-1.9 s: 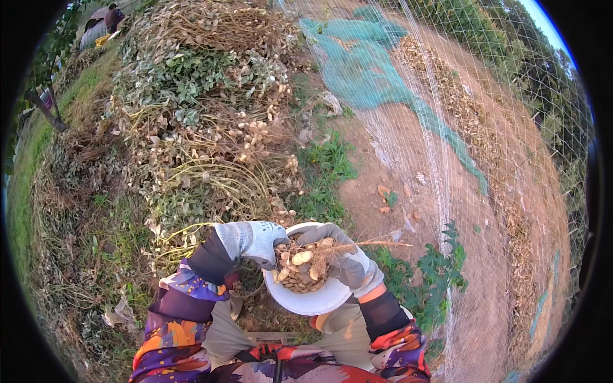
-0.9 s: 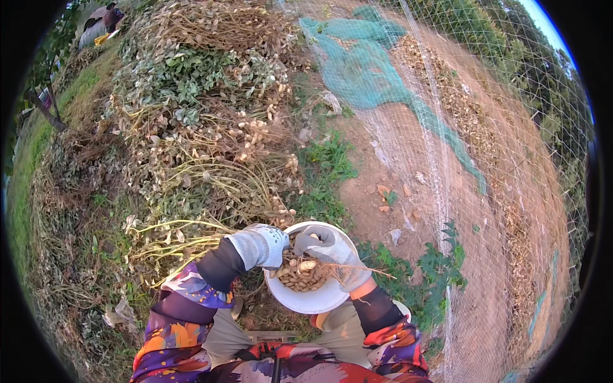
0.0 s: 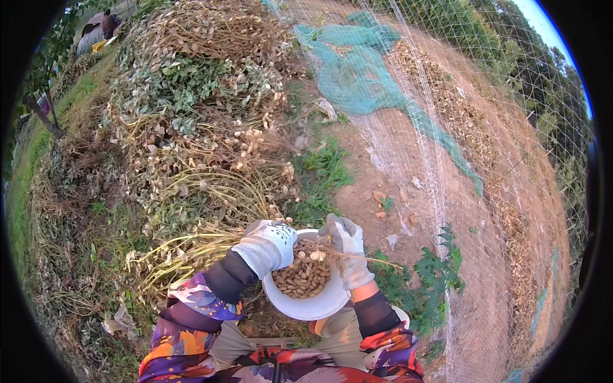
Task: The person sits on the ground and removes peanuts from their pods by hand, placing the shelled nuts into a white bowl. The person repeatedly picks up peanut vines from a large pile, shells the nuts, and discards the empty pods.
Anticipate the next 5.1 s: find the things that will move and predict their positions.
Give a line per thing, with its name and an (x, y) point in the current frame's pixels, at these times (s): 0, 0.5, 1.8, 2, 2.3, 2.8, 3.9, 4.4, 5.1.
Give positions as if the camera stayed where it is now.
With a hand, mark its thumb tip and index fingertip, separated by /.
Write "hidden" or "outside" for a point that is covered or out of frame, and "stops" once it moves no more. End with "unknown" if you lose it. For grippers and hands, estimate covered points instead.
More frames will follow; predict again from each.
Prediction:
peanut vine with long taproot: (232, 243) (229, 240) (230, 249) (230, 245) (240, 237) (248, 243) (262, 236) (245, 228) (236, 225)
left hand: (285, 256)/(285, 248) (272, 249)/(264, 240) (282, 260)/(281, 252) (280, 259)/(277, 251) (278, 252)/(270, 238) (293, 258)/(296, 224) (292, 248)/(301, 221) (286, 231)/(283, 197) (273, 215)/(274, 200)
right hand: (335, 220)/(333, 227) (321, 261)/(318, 238) (307, 272)/(308, 259) (313, 262)/(313, 253) (306, 269)/(308, 240) (306, 248)/(294, 244) (302, 256)/(305, 244) (303, 260)/(308, 235) (300, 270)/(302, 254)

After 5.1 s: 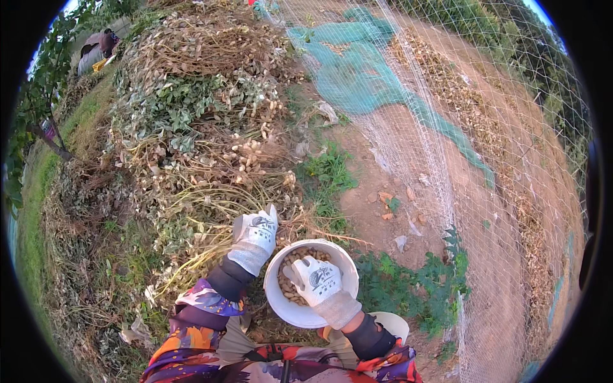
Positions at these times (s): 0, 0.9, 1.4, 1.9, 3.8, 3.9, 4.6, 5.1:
peanut vine with long taproot: (235, 239) (268, 163) (229, 195) (222, 200) (232, 198) (233, 200) (227, 205) (252, 208)
left hand: (270, 227)/(270, 212) (294, 244)/(288, 222) (256, 211)/(268, 200) (247, 228)/(257, 230) (274, 228)/(276, 217) (273, 228)/(275, 216) (232, 226)/(252, 226) (266, 241)/(283, 238)
right hand: (296, 282)/(297, 266) (327, 226)/(321, 232) (295, 247)/(287, 242) (288, 247)/(287, 240) (276, 252)/(281, 244) (277, 250)/(282, 244) (320, 251)/(328, 236) (290, 264)/(286, 243)

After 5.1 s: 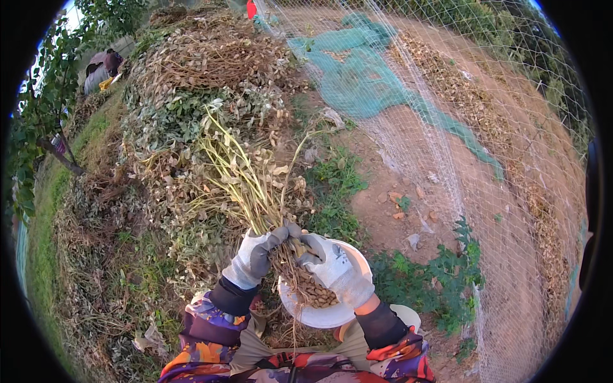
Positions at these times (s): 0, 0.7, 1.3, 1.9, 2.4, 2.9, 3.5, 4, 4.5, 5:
peanut vine with long taproot: (263, 206) (281, 212) (280, 209) (261, 207) (241, 193) (222, 228) (265, 241) (252, 263) (161, 279) (86, 304)
left hand: (276, 234)/(294, 233) (281, 244)/(279, 253) (288, 231)/(295, 239) (265, 216)/(276, 224) (292, 222)/(293, 213) (249, 242)/(275, 213) (258, 252)/(257, 241) (246, 279)/(244, 243) (168, 323)/(167, 317) (105, 307)/(103, 315)
right hand: (301, 261)/(297, 241) (327, 266)/(307, 248) (310, 243)/(311, 231) (347, 222)/(336, 224) (316, 260)/(311, 239) (316, 267)/(303, 255) (339, 219)/(304, 222) (333, 220)/(320, 212) (294, 233)/(292, 224) (301, 241)/(298, 237)

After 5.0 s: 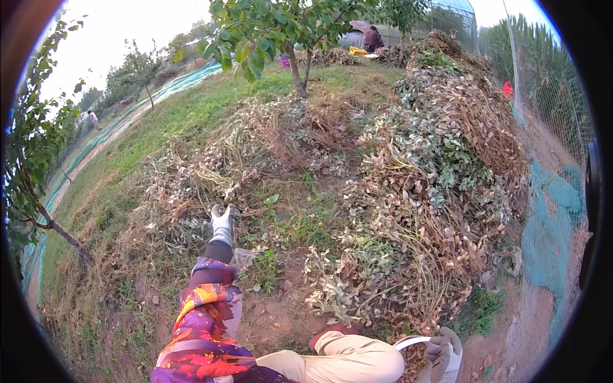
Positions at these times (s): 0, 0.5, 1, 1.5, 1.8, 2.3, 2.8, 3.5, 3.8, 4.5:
peanut vine with pod cluster: (417, 260) (417, 260) (395, 279) (382, 295) (430, 277) (413, 292) (407, 301) (404, 309) (405, 310) (388, 293)
left hand: (232, 205)/(219, 205) (391, 310)/(409, 295) (415, 301)/(418, 294) (407, 318)/(412, 314) (452, 313)/(462, 306) (428, 345)/(442, 338) (426, 346)/(443, 334) (442, 338)/(468, 324) (437, 337)/(462, 332) (427, 352)/(429, 344)
right hand: (449, 337)/(446, 331) (450, 349)/(455, 342) (458, 364)/(470, 354) (465, 367)/(476, 358) (471, 358)/(494, 346) (474, 365)/(467, 347) (463, 348)/(458, 337) (443, 345)/(452, 330) (446, 349)/(447, 336) (429, 354)/(432, 351)

